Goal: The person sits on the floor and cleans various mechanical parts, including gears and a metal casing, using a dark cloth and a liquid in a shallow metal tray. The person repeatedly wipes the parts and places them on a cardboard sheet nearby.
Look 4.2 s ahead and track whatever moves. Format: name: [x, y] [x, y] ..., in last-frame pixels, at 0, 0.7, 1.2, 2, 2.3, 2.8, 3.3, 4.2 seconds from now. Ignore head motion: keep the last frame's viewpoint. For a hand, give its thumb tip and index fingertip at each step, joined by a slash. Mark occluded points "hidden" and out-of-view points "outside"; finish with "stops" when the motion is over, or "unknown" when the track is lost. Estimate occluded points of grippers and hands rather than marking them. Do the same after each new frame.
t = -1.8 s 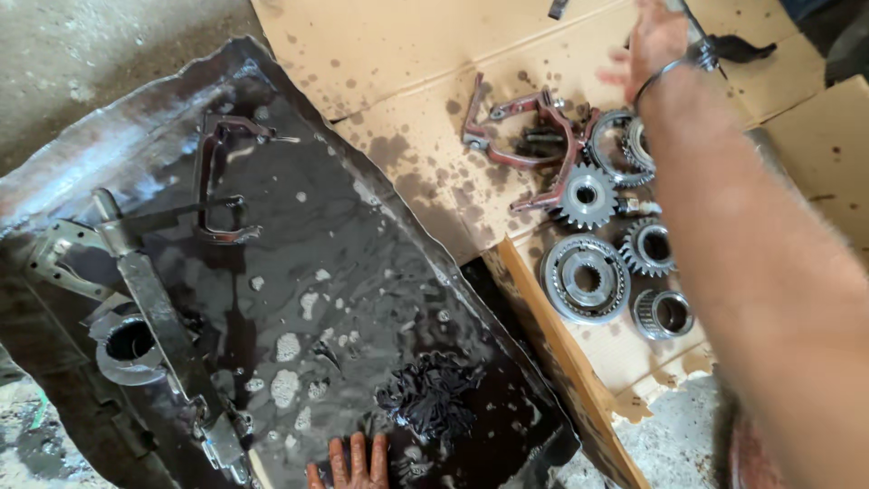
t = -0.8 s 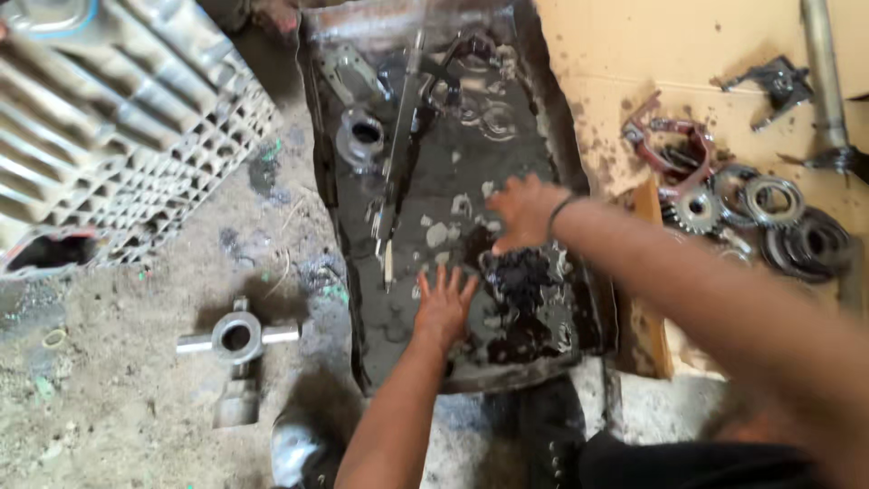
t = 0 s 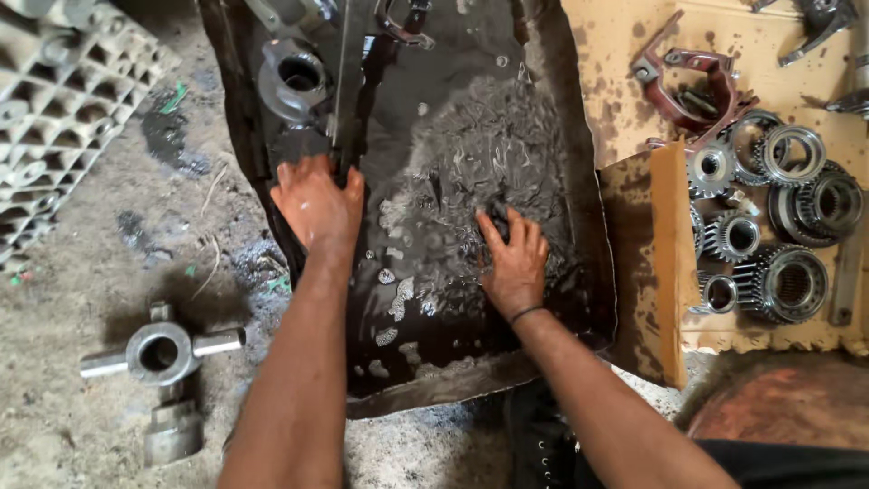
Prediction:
metal shift fork on a long rod: [348, 61] [424, 130] [442, 142] [473, 335] [487, 313] [493, 343] [526, 323] [489, 305]
dark wet cloth: [494, 234] [504, 239] [420, 218] [457, 298] [541, 259] [542, 259] [569, 251] [542, 278]
left hand: [353, 171]/[329, 171] [433, 251]/[408, 257] [463, 254]/[448, 233] [425, 403]/[412, 379] [396, 385]/[383, 380] [389, 432]/[380, 421] [497, 368]/[464, 369] [458, 301]/[448, 319]
right hand: [478, 251]/[484, 201] [520, 216]/[487, 204] [406, 239]/[421, 170] [433, 312]/[469, 264] [509, 242]/[505, 234] [503, 253]/[530, 234] [553, 238]/[556, 222] [535, 305]/[541, 291]

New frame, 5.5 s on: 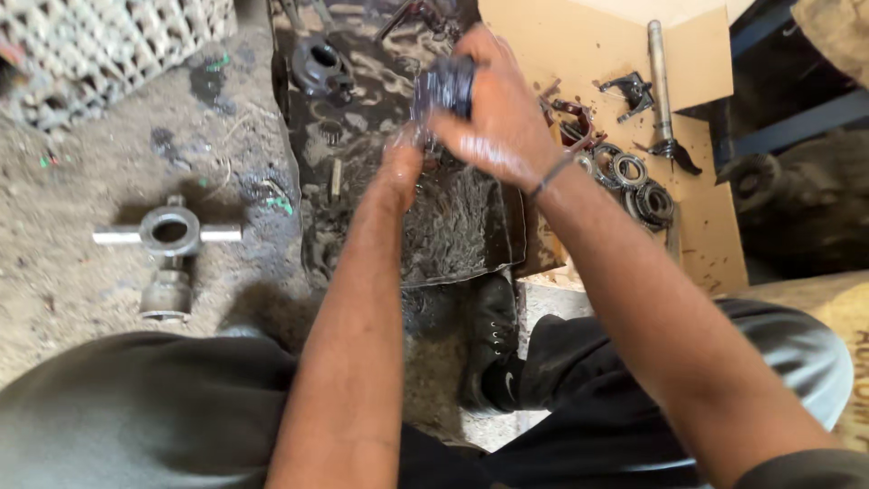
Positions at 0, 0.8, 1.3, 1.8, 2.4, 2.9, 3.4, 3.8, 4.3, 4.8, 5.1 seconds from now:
metal shift fork on a long rod: [426, 136] [430, 153] [444, 134] [427, 119] [379, 136] [354, 126] [371, 127] [405, 111] [442, 116] [417, 129] [402, 135]
dark wet cloth: [443, 92] [464, 90] [597, 37] [603, 113] [488, 187] [489, 208] [451, 208] [435, 146] [455, 160] [455, 179] [445, 191]
left hand: [431, 122]/[442, 127] [396, 174]/[393, 193] [391, 148]/[402, 165] [388, 128]/[358, 121] [309, 75]/[344, 92] [315, 63]/[334, 87] [357, 65]/[363, 88] [399, 50]/[406, 75] [441, 54]/[433, 84] [423, 65]/[416, 80] [403, 67]/[406, 92]
right hand: [440, 118]/[447, 78] [473, 94]/[473, 77] [589, 49]/[598, 14] [597, 97]/[610, 86] [493, 168]/[491, 170] [467, 211]/[487, 209] [444, 213]/[450, 213] [425, 144]/[443, 145] [441, 171]/[448, 149] [444, 191]/[441, 172] [441, 198]/[437, 180]

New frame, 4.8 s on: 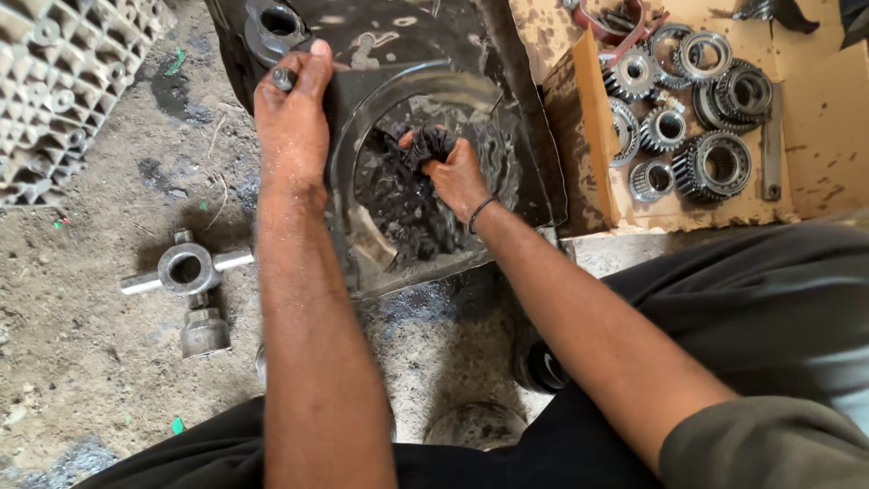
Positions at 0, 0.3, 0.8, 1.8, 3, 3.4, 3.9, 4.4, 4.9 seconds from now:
metal shift fork on a long rod: [348, 129] [333, 142] [340, 138] [328, 133] [362, 89] [423, 72] [455, 49] [441, 46] [401, 58]
dark wet cloth: [426, 149] [422, 163] [419, 172] [502, 145] [473, 150] [512, 12] [428, 37] outside [442, 48]
left hand: [321, 51]/[325, 70] [299, 65]/[318, 90] [309, 67]/[317, 93] [297, 57]/[320, 84] [315, 59]/[324, 63] [386, 44]/[370, 60] [453, 50]/[453, 38] [463, 68]/[445, 65] [407, 70]/[395, 57]
right hand: [419, 166]/[408, 147] [420, 172]/[409, 154] [429, 190]/[440, 183] [539, 138]/[536, 133] [475, 121]/[469, 120] outside [422, 32]/[444, 21] outside [447, 69]/[455, 45]

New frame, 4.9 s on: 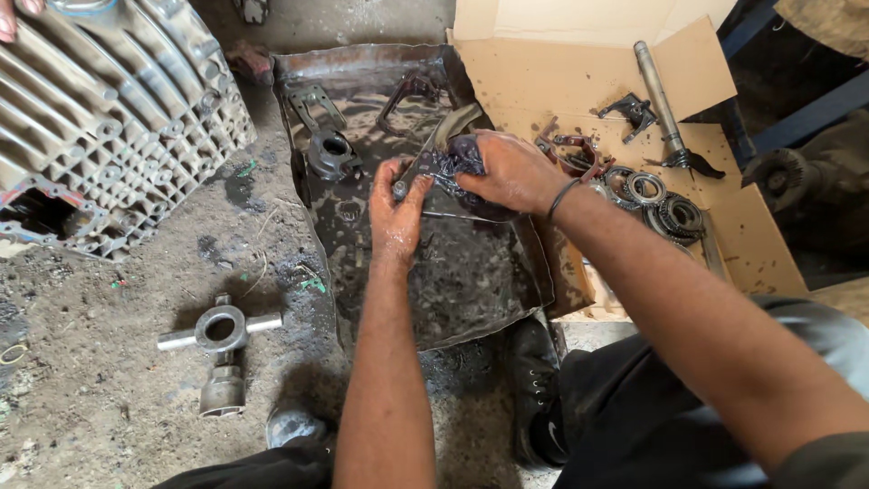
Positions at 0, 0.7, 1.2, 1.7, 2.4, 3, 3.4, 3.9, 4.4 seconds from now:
metal shift fork on a long rod: [424, 170] [425, 166] [426, 158] [369, 170] [404, 174] [406, 161] [390, 130] [397, 130] [406, 138]
dark wet cloth: [456, 166] [432, 130] [477, 181] [510, 168] [477, 280] [454, 270] [464, 198] [395, 89] [374, 147]
left hand: [427, 178]/[419, 169] [414, 146]/[406, 145] [407, 136]/[407, 137] [354, 148]/[358, 151] [389, 147]/[392, 146] [392, 138]/[385, 144] [416, 154]/[376, 127] [424, 173]/[401, 153] [423, 178]/[417, 170]
right hand: [459, 180]/[465, 165] [432, 141]/[442, 128] [491, 195]/[488, 177] [505, 187]/[509, 164] [457, 269]/[462, 244] [449, 287]/[451, 272] [453, 185]/[448, 178] [397, 55]/[402, 46] [389, 157]/[383, 128]

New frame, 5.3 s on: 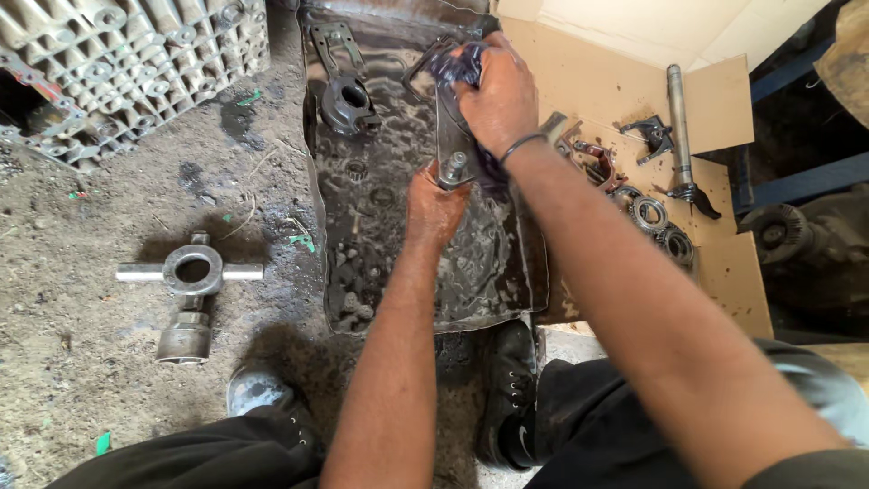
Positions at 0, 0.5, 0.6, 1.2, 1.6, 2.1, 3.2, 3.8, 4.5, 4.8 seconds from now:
metal shift fork on a long rod: [455, 136] [441, 135] [438, 132] [441, 151] [437, 143] [466, 152] [424, 158] [378, 175] [357, 189] [371, 177]
dark wet cloth: [464, 75] [469, 141] [480, 144] [603, 141] [521, 139] [526, 129] [519, 214] [484, 248] [473, 256] [421, 192]
left hand: [473, 184]/[468, 166] [458, 169]/[456, 155] [453, 167]/[454, 151] [459, 197]/[447, 164] [441, 175]/[435, 168] [468, 166]/[435, 143] [418, 137]/[408, 126] [370, 131]/[364, 134] [342, 129]/[354, 141] [367, 124]/[380, 139]
right hand: [459, 83]/[464, 63] [472, 143]/[455, 125] [489, 155]/[471, 140] [601, 126]/[590, 113] [568, 111]/[524, 108] [568, 93]/[539, 83] [533, 170]/[515, 176] [484, 254]/[493, 233] [462, 248]/[463, 241] [420, 198]/[425, 181]

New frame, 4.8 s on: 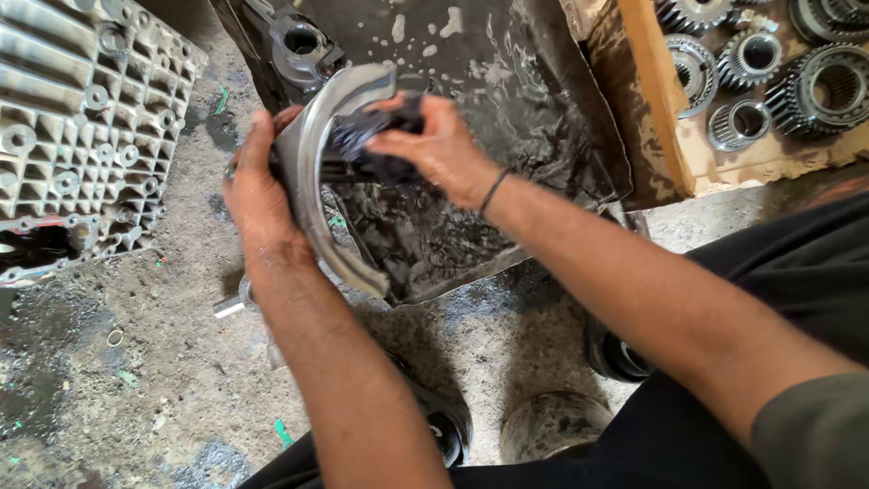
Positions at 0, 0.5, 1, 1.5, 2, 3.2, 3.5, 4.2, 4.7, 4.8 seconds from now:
metal shift fork on a long rod: [307, 163] [350, 136] [340, 141] [336, 143] [335, 140] [330, 150] [326, 159] [336, 134] [345, 116] [343, 111]
dark wet cloth: [373, 143] [423, 146] [478, 122] [422, 148] [454, 154] [468, 135] [468, 135] [474, 148] [487, 150] [457, 156]
left hand: [257, 112]/[293, 113] [308, 73]/[328, 89] [293, 72]/[288, 93] [284, 67]/[294, 86] [286, 66]/[304, 78] [272, 100]/[287, 112] [266, 107]/[284, 121] [299, 78]/[291, 88] [309, 79]/[299, 79] [312, 73]/[307, 72]
right hand: [379, 148]/[376, 123] [432, 161]/[401, 140] [480, 121]/[478, 101] [426, 157]/[433, 153] [457, 159]/[463, 156] [454, 180]/[423, 148] [445, 192]/[430, 160] [478, 185]/[475, 144] [478, 161]/[476, 144] [464, 146]/[464, 128]

